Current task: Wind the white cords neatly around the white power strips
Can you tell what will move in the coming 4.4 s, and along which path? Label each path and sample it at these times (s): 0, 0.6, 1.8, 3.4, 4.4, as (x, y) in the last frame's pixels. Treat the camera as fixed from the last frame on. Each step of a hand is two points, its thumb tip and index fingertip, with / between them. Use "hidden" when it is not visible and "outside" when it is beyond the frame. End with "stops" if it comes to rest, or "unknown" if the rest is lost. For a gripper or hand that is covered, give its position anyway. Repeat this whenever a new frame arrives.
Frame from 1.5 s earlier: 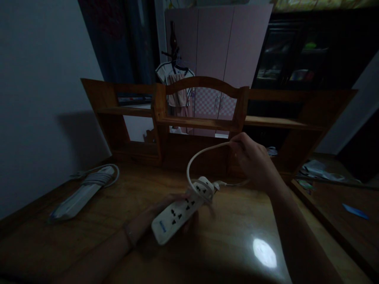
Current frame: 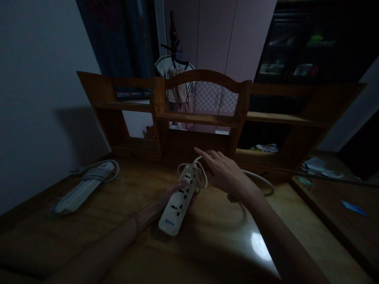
white power strip with cord: (179, 201) (180, 199) (175, 198) (193, 201) (195, 188)
left hand: (186, 182)/(197, 192) (185, 183)/(192, 191) (179, 182)/(193, 184) (192, 220)/(185, 177) (191, 201)/(207, 190)
right hand: (209, 170)/(198, 153) (202, 177)/(205, 179) (204, 179)/(204, 182) (213, 181)/(214, 185) (210, 156)/(212, 159)

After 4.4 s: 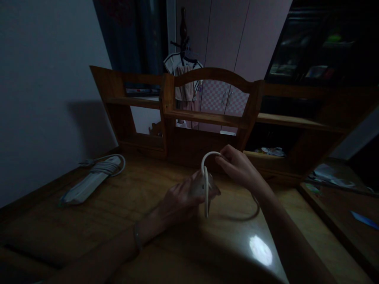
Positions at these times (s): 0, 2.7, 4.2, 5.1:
white power strip with cord: (201, 188) (174, 183) (176, 184) (167, 185)
left hand: (197, 201)/(214, 191) (181, 171)/(185, 175) (179, 171)/(186, 175) (173, 170)/(185, 174)
right hand: (218, 157)/(220, 159) outside (257, 257)/(264, 227) (271, 255)/(275, 244)

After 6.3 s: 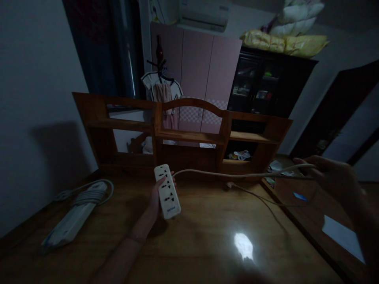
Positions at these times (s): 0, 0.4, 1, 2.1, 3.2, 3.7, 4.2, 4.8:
white power strip with cord: (167, 191) (180, 206) (181, 208) (195, 228) (185, 193) (189, 197) (201, 225) (191, 218)
left hand: (166, 179)/(171, 173) (182, 191)/(189, 196) (186, 192)/(190, 197) (201, 214)/(205, 221) (182, 192)/(185, 190) (186, 190)/(193, 199) (193, 224)/(203, 217) (189, 220)/(203, 210)
right hand: (301, 166)/(304, 162) (273, 197)/(274, 196) (213, 219)/(207, 196) (212, 187)/(206, 179) (226, 198)/(221, 192) (229, 203)/(224, 197) (227, 192)/(224, 192) (218, 194)/(215, 199)

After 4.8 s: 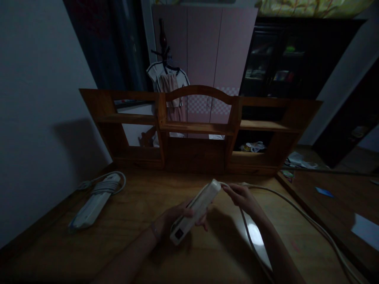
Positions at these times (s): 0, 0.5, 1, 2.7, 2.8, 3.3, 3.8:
white power strip with cord: (196, 211) (199, 205) (196, 209) (209, 256) (199, 241) (189, 211) (188, 204)
left hand: (193, 214)/(209, 205) (202, 196)/(205, 187) (195, 189)/(209, 193) unknown
right hand: (226, 188)/(223, 193) (226, 192)/(222, 189) (224, 186)/(218, 181) (206, 201)/(202, 201) (205, 200)/(205, 206) (227, 201)/(230, 208) (221, 216)/(221, 218)

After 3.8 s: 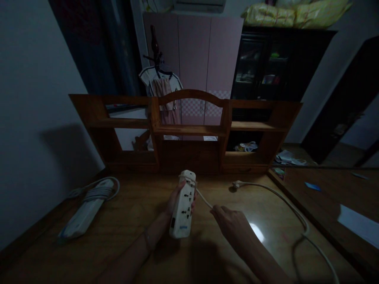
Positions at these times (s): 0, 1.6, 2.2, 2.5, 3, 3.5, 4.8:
white power strip with cord: (184, 204) (194, 214) (193, 210) (195, 211) (196, 213) (191, 218) (194, 221)
left hand: (184, 183)/(196, 192) (196, 192)/(204, 204) (195, 191)/(203, 200) (200, 195)/(202, 192) (201, 196)/(204, 194) (199, 198)/(203, 189) (202, 200)/(205, 194)

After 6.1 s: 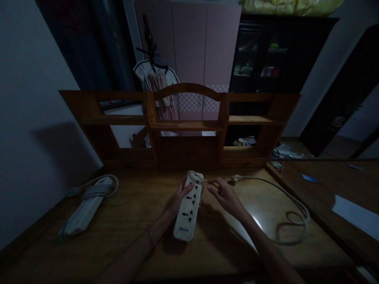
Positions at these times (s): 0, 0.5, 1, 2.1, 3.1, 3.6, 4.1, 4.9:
white power strip with cord: (189, 205) (188, 199) (186, 197) (206, 208) (182, 196) (183, 199) (183, 206) (187, 215)
left hand: (193, 185)/(196, 182) (193, 180)/(189, 172) (191, 180)/(186, 167) (210, 223)/(208, 189) (191, 187)/(191, 184) (189, 186)/(195, 185) (184, 184)/(198, 187) (198, 195)/(200, 195)
right hand: (211, 188)/(208, 184) (219, 191)/(212, 188) (219, 191)/(220, 194) (198, 196)/(198, 187) (201, 186)/(201, 189) (220, 191)/(209, 184) (218, 199)/(208, 196) (210, 202)/(192, 198)

